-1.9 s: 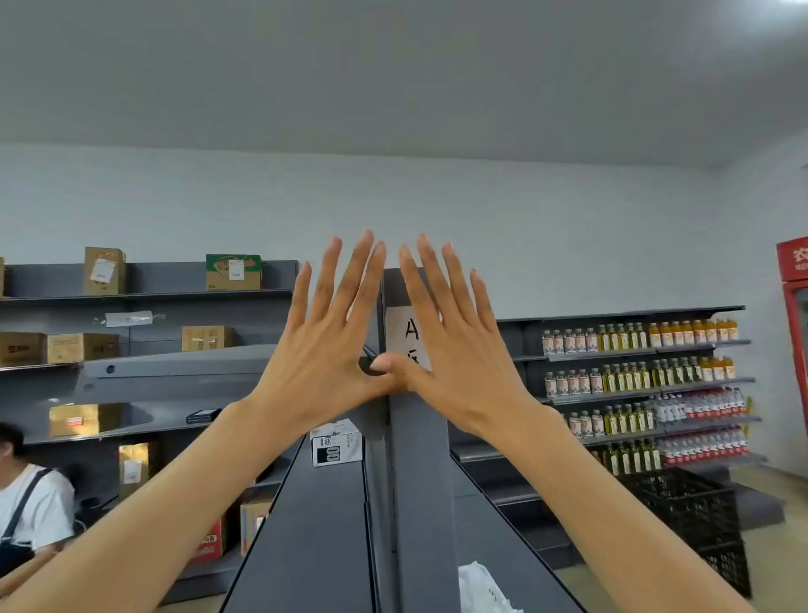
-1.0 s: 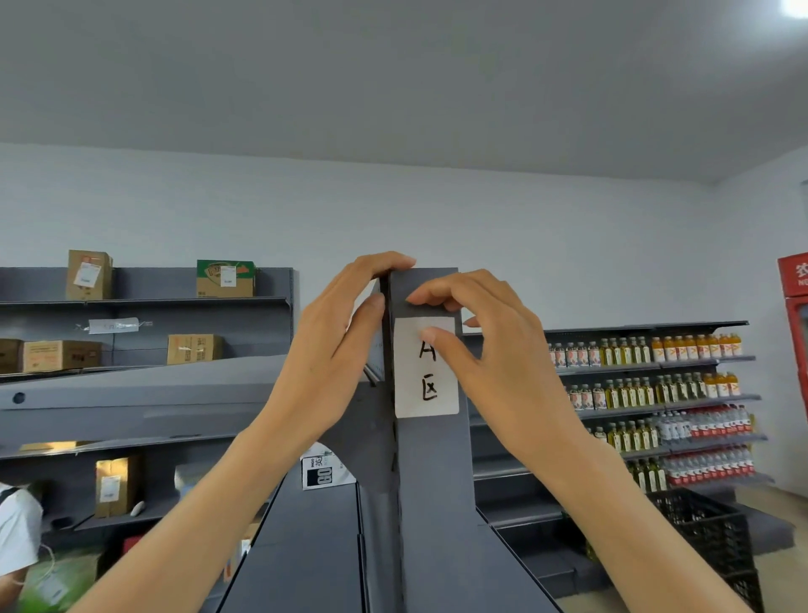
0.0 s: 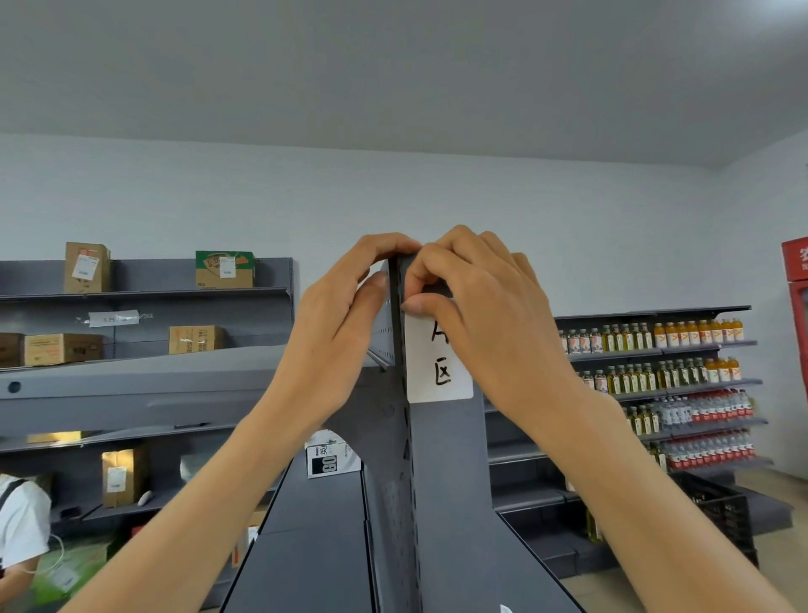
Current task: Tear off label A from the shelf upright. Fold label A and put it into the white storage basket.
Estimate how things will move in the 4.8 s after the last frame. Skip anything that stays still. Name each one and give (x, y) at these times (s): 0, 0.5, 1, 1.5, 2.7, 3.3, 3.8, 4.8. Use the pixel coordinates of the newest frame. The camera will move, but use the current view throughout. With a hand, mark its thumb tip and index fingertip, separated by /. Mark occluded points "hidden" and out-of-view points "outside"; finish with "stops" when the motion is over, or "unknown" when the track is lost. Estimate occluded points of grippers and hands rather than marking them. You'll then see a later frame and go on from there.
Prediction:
white paper label marked A区: (438, 350) (442, 355) (448, 361) (478, 361) outside outside outside outside
left hand: (377, 276)/(418, 247) (377, 281)/(414, 249) (378, 285)/(416, 249) (386, 288)/(422, 255) outside/(439, 559) outside outside outside
right hand: (408, 297)/(416, 294) (428, 298)/(433, 309) (444, 308)/(447, 320) (460, 288)/(467, 308) (532, 558)/(508, 585) outside outside outside

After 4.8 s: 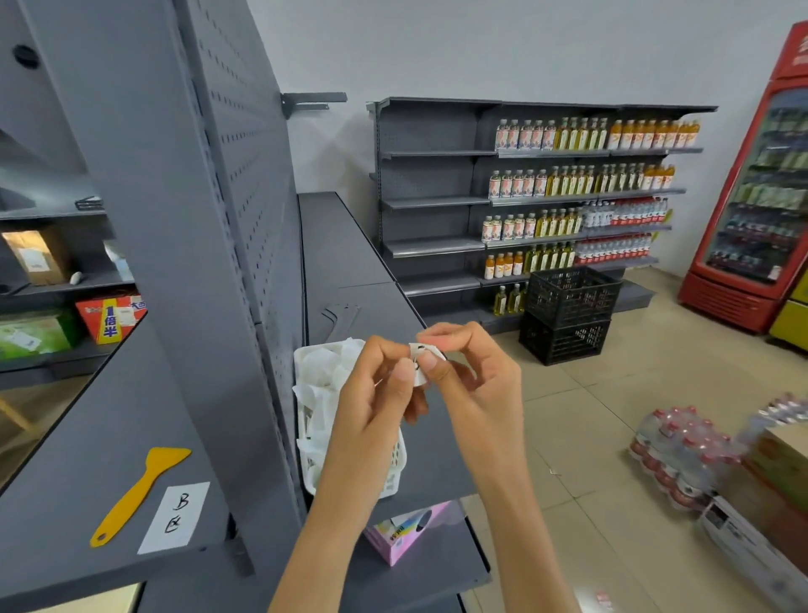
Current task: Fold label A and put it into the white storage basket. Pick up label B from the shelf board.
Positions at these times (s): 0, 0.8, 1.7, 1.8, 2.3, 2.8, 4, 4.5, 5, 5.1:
white paper label marked A区: (423, 361) (402, 370) hidden hidden hidden hidden hidden hidden hidden hidden
left hand: (411, 351)/(425, 376) (395, 348)/(390, 394) (334, 366)/(358, 384) (340, 368)/(364, 382) (246, 393)/(271, 406) (74, 449)/(110, 451) (91, 463)/(110, 474) (178, 504)/(177, 472) (185, 512)/(179, 476) (184, 510)/(174, 474)
right hand: (420, 353)/(422, 352) (395, 383)/(395, 381) (396, 400)/(359, 391) (383, 379)/(357, 377) (300, 351)/(277, 398) (141, 438)/(121, 458) (193, 492)/(209, 463) (206, 489)/(208, 464) (199, 498)/(202, 476) (195, 494)/(191, 476)

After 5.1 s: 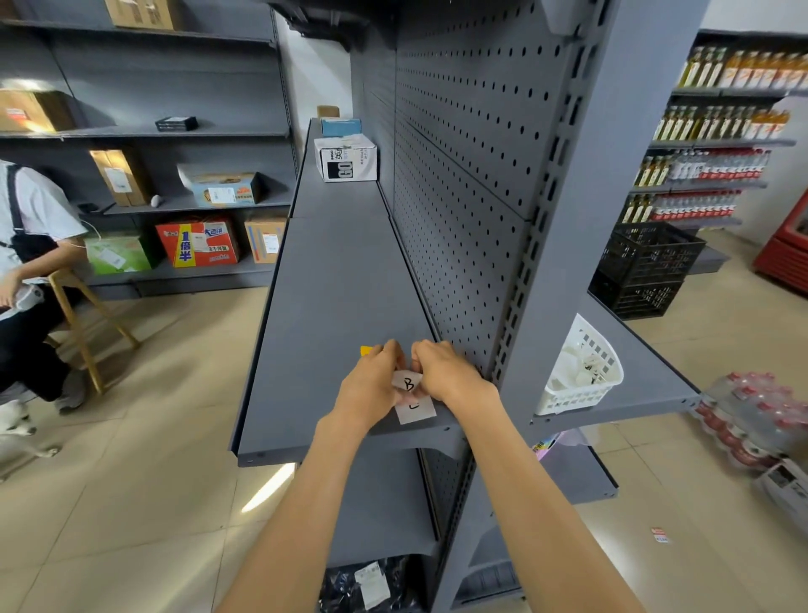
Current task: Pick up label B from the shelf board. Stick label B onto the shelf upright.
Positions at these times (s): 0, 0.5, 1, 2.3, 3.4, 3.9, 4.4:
white paper label marked B区: (412, 396) (393, 396) (438, 419) (598, 399) (624, 408) (622, 409) (631, 415)
left hand: (417, 397)/(400, 368) (367, 386)/(397, 361) (428, 383)/(434, 396) (591, 367)/(588, 371) (610, 373)/(608, 377) (609, 376)/(624, 369) (620, 377)/(626, 368)
right hand: (422, 386)/(419, 370) (403, 390)/(406, 360) (446, 411)/(450, 388) (611, 371)/(602, 371) (630, 373)/(623, 377) (625, 371)/(620, 376) (632, 371)/(626, 362)

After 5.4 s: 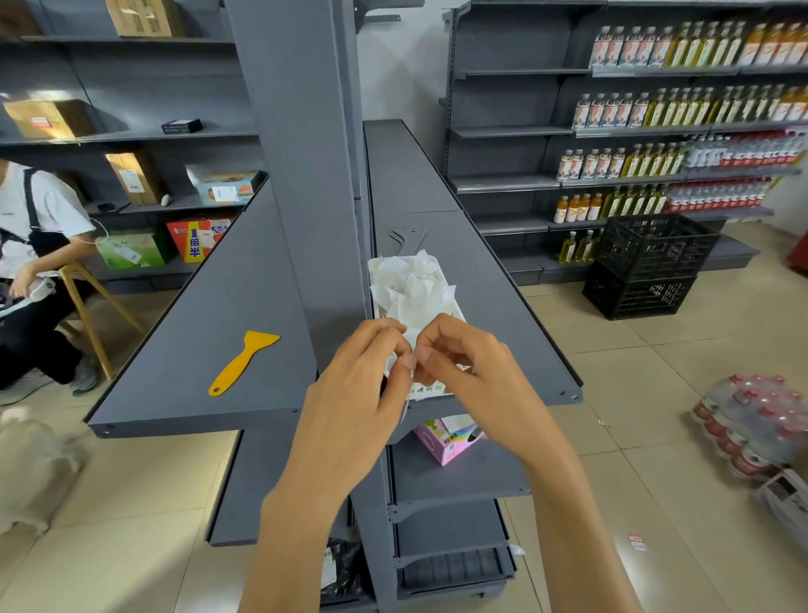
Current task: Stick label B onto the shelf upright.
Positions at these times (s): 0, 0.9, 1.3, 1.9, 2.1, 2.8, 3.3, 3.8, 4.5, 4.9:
white paper label marked B区: (407, 386) (418, 339) (412, 333) (389, 298) (377, 294) (381, 299) (393, 304) (400, 305) (389, 143) outside
translucent label backing paper: hidden (443, 353) (456, 354) (454, 319) (447, 317) (450, 335) (460, 340) stops
left hand: (409, 352)/(411, 366) (392, 330)/(395, 347) (375, 323)/(383, 338) (337, 283)/(349, 297) (323, 280)/(338, 296) (334, 281)/(347, 297) (347, 287)/(358, 303) (365, 284)/(374, 298) (365, 122)/(340, 63) outside
right hand: (417, 349)/(416, 365) (457, 358)/(456, 371) (491, 361)/(479, 369) (481, 304)/(473, 315) (467, 294)/(463, 300) (464, 295)/(449, 318) (474, 295)/(457, 319) (430, 291)/(431, 292) (425, 135)/(429, 94) outside

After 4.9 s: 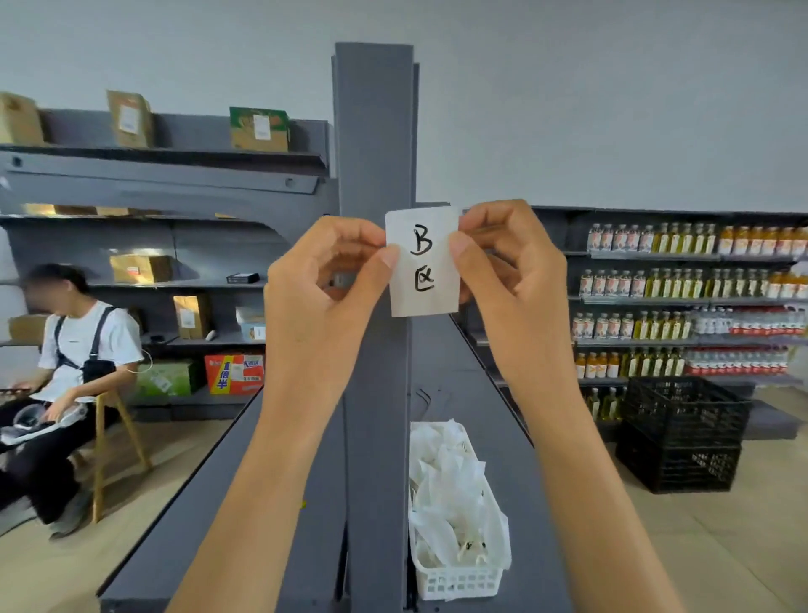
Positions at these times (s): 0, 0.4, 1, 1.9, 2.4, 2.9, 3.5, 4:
white paper label marked B区: (423, 260) (356, 169) (369, 157) (371, 156) (363, 149) stops
left hand: (388, 244)/(387, 239) (329, 140)/(327, 139) (354, 127)/(341, 134) (384, 194)/(349, 137) (380, 166)/(370, 84) (383, 182)/(372, 101) (357, 225)/(349, 153) (330, 139)/(359, 140)
right hand: (456, 235)/(462, 229) (396, 138)/(403, 147) (402, 122)/(410, 135) (379, 187)/(410, 156) (323, 172)/(387, 78) (332, 186)/(385, 102) (361, 228)/(399, 152) (416, 159)/(385, 151)

